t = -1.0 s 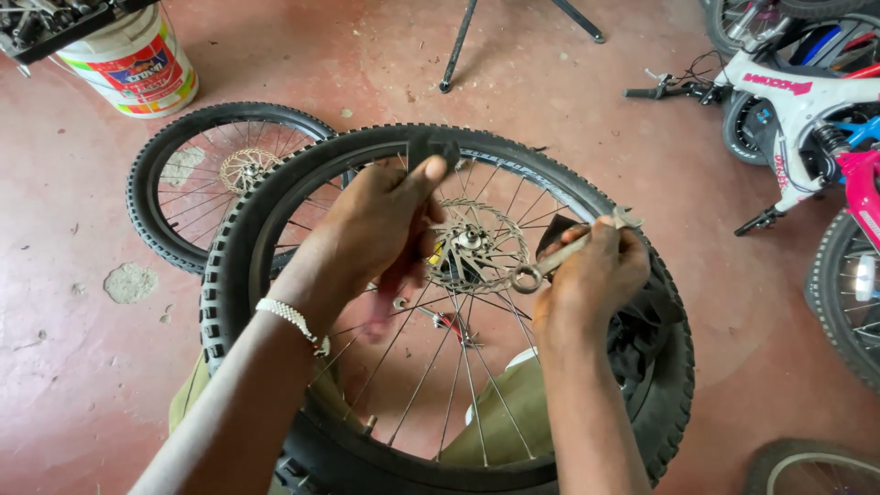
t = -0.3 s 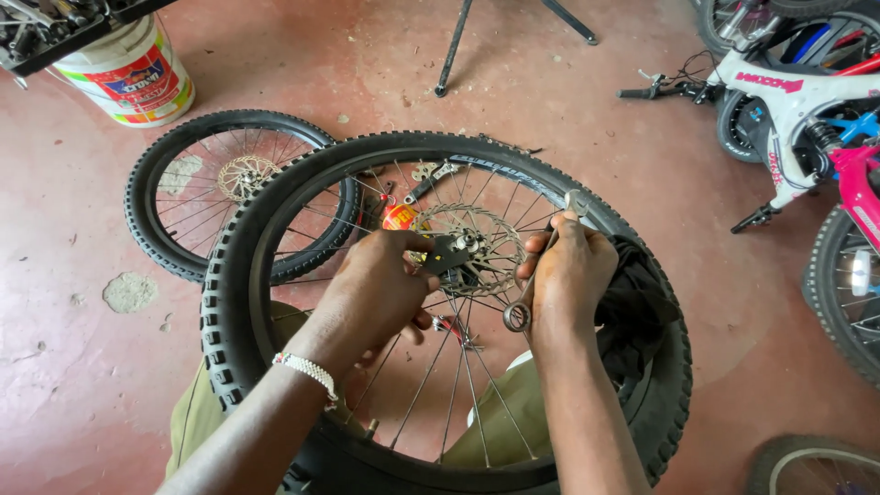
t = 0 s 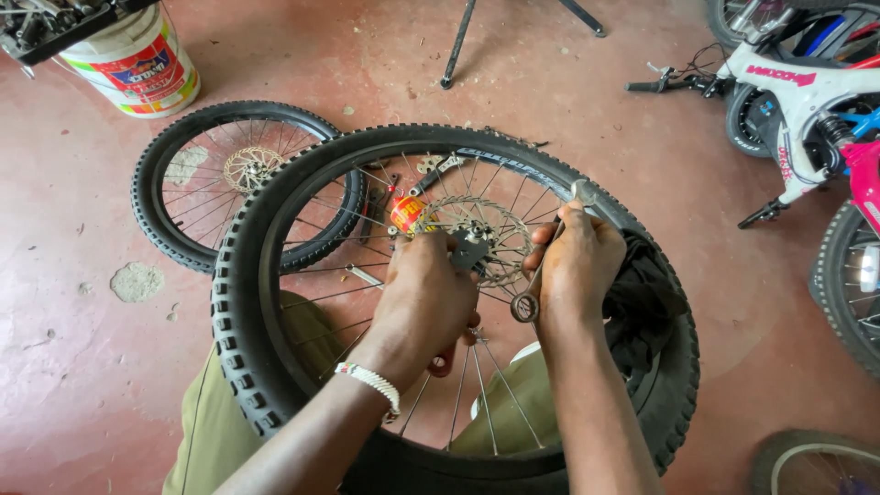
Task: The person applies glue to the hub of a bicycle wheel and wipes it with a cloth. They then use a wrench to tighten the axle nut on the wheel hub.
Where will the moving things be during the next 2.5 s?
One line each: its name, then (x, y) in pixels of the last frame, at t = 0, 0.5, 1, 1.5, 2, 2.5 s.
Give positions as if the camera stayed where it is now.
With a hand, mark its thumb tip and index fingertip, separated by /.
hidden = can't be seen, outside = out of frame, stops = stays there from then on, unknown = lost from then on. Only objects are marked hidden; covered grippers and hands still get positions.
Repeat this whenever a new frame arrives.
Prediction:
flat black cone wrench with red handle: (455, 302) (466, 312) (469, 304) (519, 312) (509, 324) (485, 341)
silver combination wrench: (553, 253) (559, 262) (507, 401) (597, 405) (590, 384) (503, 234)
left hand: (470, 272)/(453, 254) (476, 273)/(457, 258) (472, 273)/(455, 261) (506, 291)/(509, 338) (506, 314)/(523, 351) (482, 325)/(496, 365)
right hand: (577, 210)/(565, 217) (560, 205)/(549, 226) (483, 325)/(468, 348) (565, 343)/(555, 341) (540, 320)/(545, 352) (474, 254)/(474, 244)

